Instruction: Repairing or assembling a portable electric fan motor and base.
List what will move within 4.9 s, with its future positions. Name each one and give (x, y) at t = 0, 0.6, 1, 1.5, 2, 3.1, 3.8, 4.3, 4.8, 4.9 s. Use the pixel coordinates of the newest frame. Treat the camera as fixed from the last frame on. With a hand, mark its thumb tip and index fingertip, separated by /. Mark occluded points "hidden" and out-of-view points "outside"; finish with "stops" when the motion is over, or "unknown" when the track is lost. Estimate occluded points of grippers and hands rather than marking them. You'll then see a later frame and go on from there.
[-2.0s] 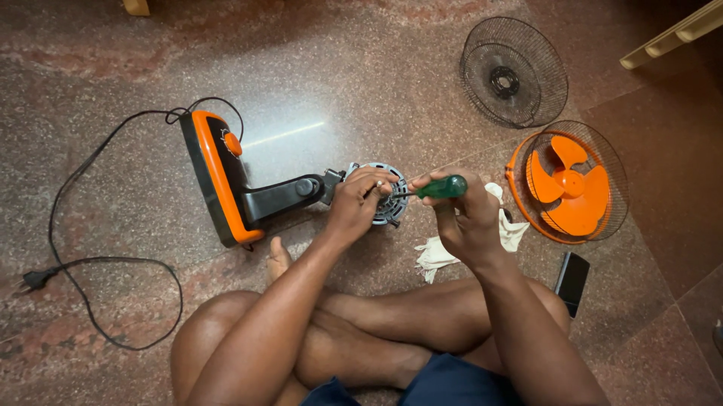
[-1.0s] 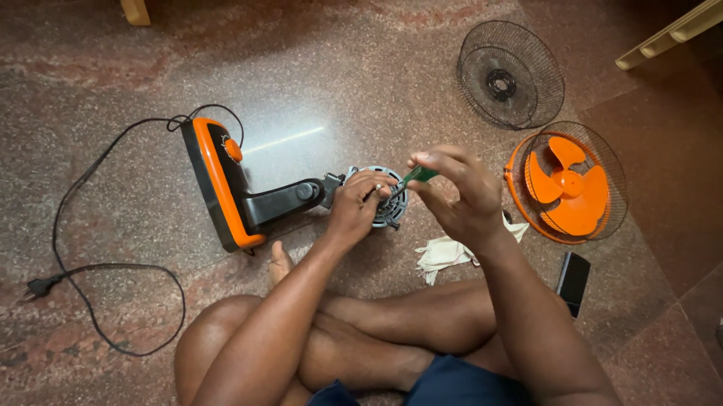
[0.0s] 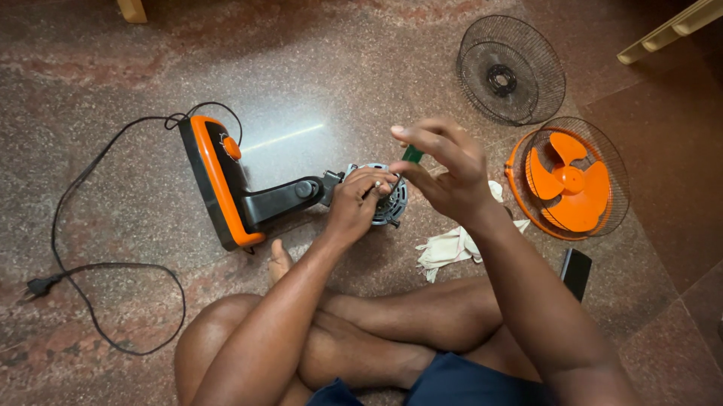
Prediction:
green-handled screwdriver: (409, 159) (400, 149) (428, 143) (427, 145) (425, 145) (426, 141) (424, 140) (423, 148) (434, 163) (435, 167)
right hand: (390, 170)/(397, 130) (385, 165)/(381, 114) (412, 134)/(441, 84) (412, 136)/(443, 86) (410, 137)/(439, 87) (409, 131)/(437, 82) (407, 127)/(433, 79) (402, 144)/(422, 104) (418, 153)/(448, 118) (420, 158)/(451, 127)

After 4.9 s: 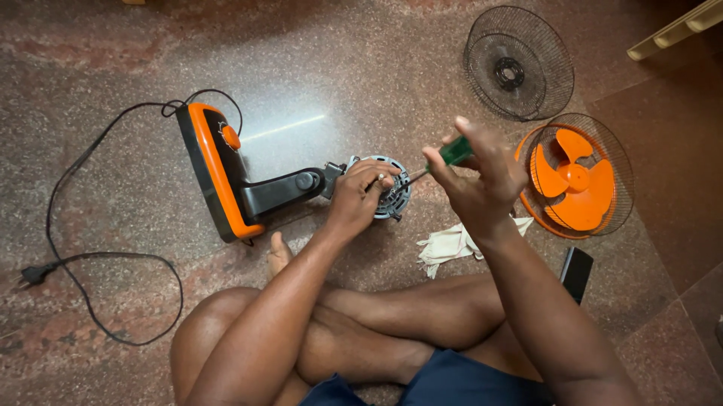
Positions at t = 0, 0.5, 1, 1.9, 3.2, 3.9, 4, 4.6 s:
green-handled screwdriver: (441, 160) (445, 172) (443, 168) (425, 153) (414, 195) (420, 175) stops
right hand: (425, 151)/(458, 119) (432, 163)/(467, 141) (429, 159)/(466, 130) (422, 155)/(439, 110) (411, 204)/(419, 188) (395, 210)/(397, 199) (395, 207)/(398, 198) (400, 200)/(406, 190)

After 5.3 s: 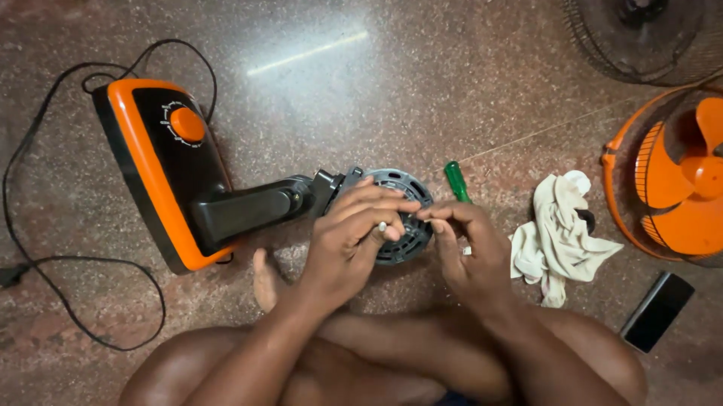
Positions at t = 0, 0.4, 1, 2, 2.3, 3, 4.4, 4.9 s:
left hand: (392, 225)/(392, 230) (398, 228)/(390, 241) (400, 230)/(396, 244) (386, 232)/(398, 236) stops
right hand: (437, 220)/(439, 211) (434, 241)/(437, 233) (435, 249)/(436, 246) (431, 251)/(436, 235) (424, 250)/(419, 234) (430, 253)/(416, 233) (427, 254)/(410, 238) (425, 257)/(400, 231)

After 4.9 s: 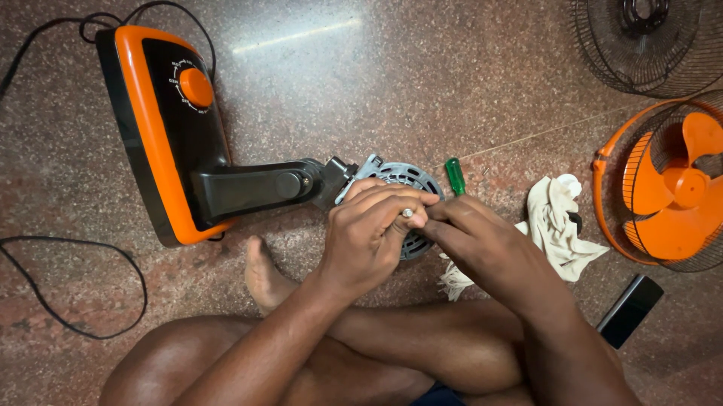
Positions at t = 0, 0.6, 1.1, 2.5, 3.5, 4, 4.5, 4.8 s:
right hand: (437, 243)/(414, 217) (442, 244)/(416, 225) (436, 241)/(413, 220) (437, 240)/(421, 223) (423, 238)/(430, 220) (427, 244)/(432, 222) (422, 240)/(429, 221) (427, 238)/(432, 223)

